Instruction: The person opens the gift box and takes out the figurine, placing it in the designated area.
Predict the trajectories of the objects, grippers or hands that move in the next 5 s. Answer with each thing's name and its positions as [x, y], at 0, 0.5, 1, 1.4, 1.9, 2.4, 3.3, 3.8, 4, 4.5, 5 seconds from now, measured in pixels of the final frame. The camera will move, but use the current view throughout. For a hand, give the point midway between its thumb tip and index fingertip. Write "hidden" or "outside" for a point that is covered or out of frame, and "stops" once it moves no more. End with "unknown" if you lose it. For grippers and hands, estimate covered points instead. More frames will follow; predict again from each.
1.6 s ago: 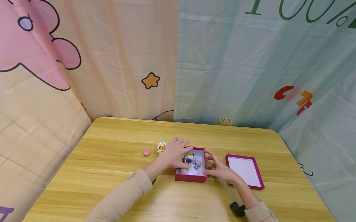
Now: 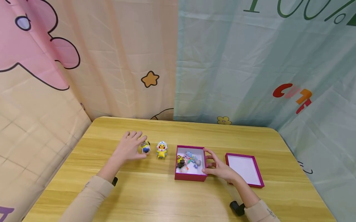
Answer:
blue, yellow and white keychain figurine: [146, 148] [138, 151] [135, 153] stops
left hand: [145, 148] [137, 150] [134, 152] [135, 152] [135, 151] [133, 149] [134, 150] [135, 151] [135, 151] [135, 151] [141, 144]

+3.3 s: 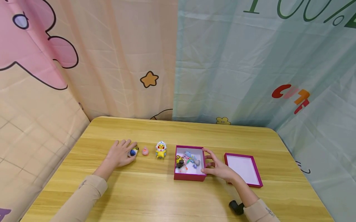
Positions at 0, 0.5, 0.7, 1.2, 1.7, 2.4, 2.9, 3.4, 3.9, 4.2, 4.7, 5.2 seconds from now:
left hand: [133, 150] [134, 151] [134, 151] [134, 151] [140, 144] [165, 149] [179, 157] [183, 161] stops

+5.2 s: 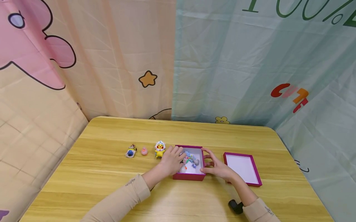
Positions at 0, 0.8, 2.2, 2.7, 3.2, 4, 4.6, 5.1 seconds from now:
yellow and black keychain figurine: [181, 160] [182, 158] [159, 143] [141, 141] [123, 142] [112, 149] [115, 150] [118, 151]
left hand: [184, 160] [184, 159] [160, 144] [143, 142] [125, 141] [113, 150] [115, 152] [118, 153]

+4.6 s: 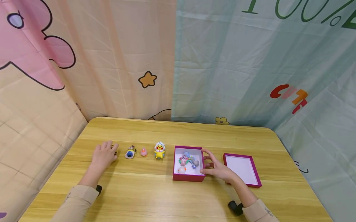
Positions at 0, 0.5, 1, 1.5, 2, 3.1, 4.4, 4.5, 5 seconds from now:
left hand: [114, 153] [118, 154] [120, 155] [121, 153] [120, 153] [141, 142] [185, 168] stops

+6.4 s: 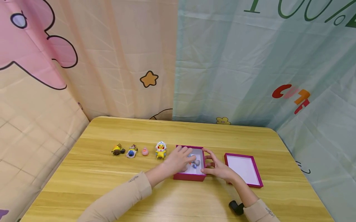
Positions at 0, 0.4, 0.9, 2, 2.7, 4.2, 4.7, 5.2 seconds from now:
pale pink duck figurine with orange beak: [185, 167] [184, 160] [173, 156] [159, 167] stops
left hand: [191, 163] [187, 158] [173, 155] [161, 165] [161, 166] [158, 168] [160, 166] [175, 158]

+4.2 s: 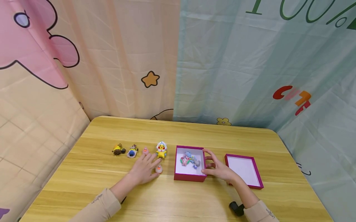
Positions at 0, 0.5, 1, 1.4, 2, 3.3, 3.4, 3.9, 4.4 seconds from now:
left hand: [159, 168] [161, 166] [176, 158] [188, 160] [197, 160] [197, 162] stops

